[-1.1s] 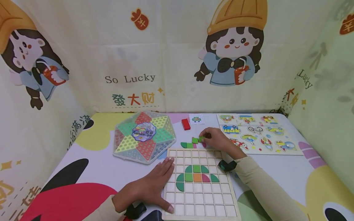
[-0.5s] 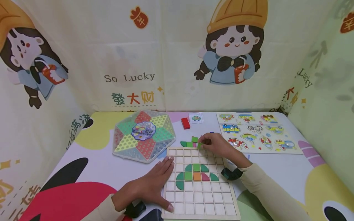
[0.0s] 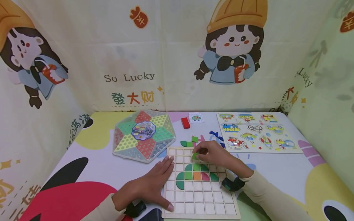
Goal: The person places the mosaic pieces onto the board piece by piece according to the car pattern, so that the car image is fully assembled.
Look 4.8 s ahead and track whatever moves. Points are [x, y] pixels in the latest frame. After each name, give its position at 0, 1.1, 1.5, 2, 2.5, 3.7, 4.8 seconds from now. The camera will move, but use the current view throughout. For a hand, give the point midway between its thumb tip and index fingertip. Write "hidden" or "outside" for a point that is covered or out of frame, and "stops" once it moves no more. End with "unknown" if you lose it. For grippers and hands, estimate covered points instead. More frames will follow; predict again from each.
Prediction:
light green square tile: [195, 157] [189, 180] [188, 184] stops
right hand: [194, 157] [187, 181] [186, 186] [186, 187] [189, 168] [195, 138] [194, 141]

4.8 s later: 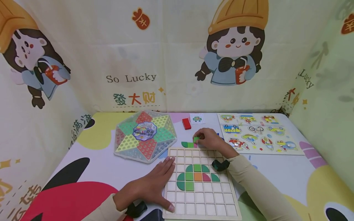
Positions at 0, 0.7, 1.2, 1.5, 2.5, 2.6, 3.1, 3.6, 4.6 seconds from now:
light green square tile: [196, 139] [197, 144] [197, 153] [197, 160] [199, 184] stops
right hand: [195, 141] [197, 143] [196, 153] [195, 160] [197, 184] [196, 185] [194, 182] [194, 164] [190, 142]

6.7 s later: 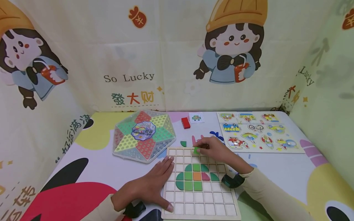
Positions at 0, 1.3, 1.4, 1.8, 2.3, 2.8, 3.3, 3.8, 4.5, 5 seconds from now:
light green square tile: [196, 150] [207, 181] [208, 182] [207, 186] stops
right hand: [196, 151] [205, 182] [205, 183] [204, 187] [203, 185] [194, 167] [186, 153] [182, 144] stops

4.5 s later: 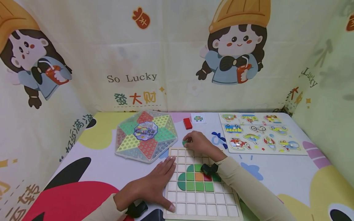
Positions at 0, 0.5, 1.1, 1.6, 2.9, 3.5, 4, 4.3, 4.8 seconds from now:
dark green quarter-circle tile: [185, 143] [185, 144] [190, 145] [198, 148] [214, 177] [218, 187] stops
right hand: [183, 145] [184, 146] [189, 144] [198, 149] [212, 179] [218, 189] [216, 189] [217, 182] [219, 164]

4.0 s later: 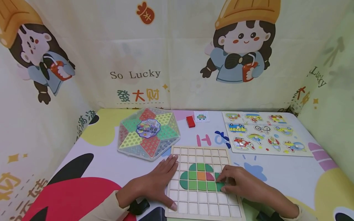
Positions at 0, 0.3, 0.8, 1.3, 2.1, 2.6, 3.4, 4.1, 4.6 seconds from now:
blue semicircle tile: [228, 145] [228, 145] [228, 145] [228, 145] [228, 145] [223, 142] [219, 144] [219, 152] [216, 161]
right hand: [218, 189] [220, 183] [222, 164] [228, 149] [228, 146] [224, 142] [219, 144] [218, 155] [216, 165]

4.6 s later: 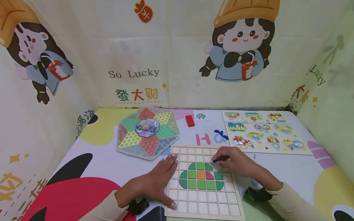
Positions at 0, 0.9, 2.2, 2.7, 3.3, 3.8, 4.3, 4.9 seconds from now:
blue semicircle tile: [216, 160] [212, 183] [211, 196] stops
right hand: [215, 164] [210, 187] [211, 201] [211, 201] [215, 181] [220, 161] [226, 141] [224, 137]

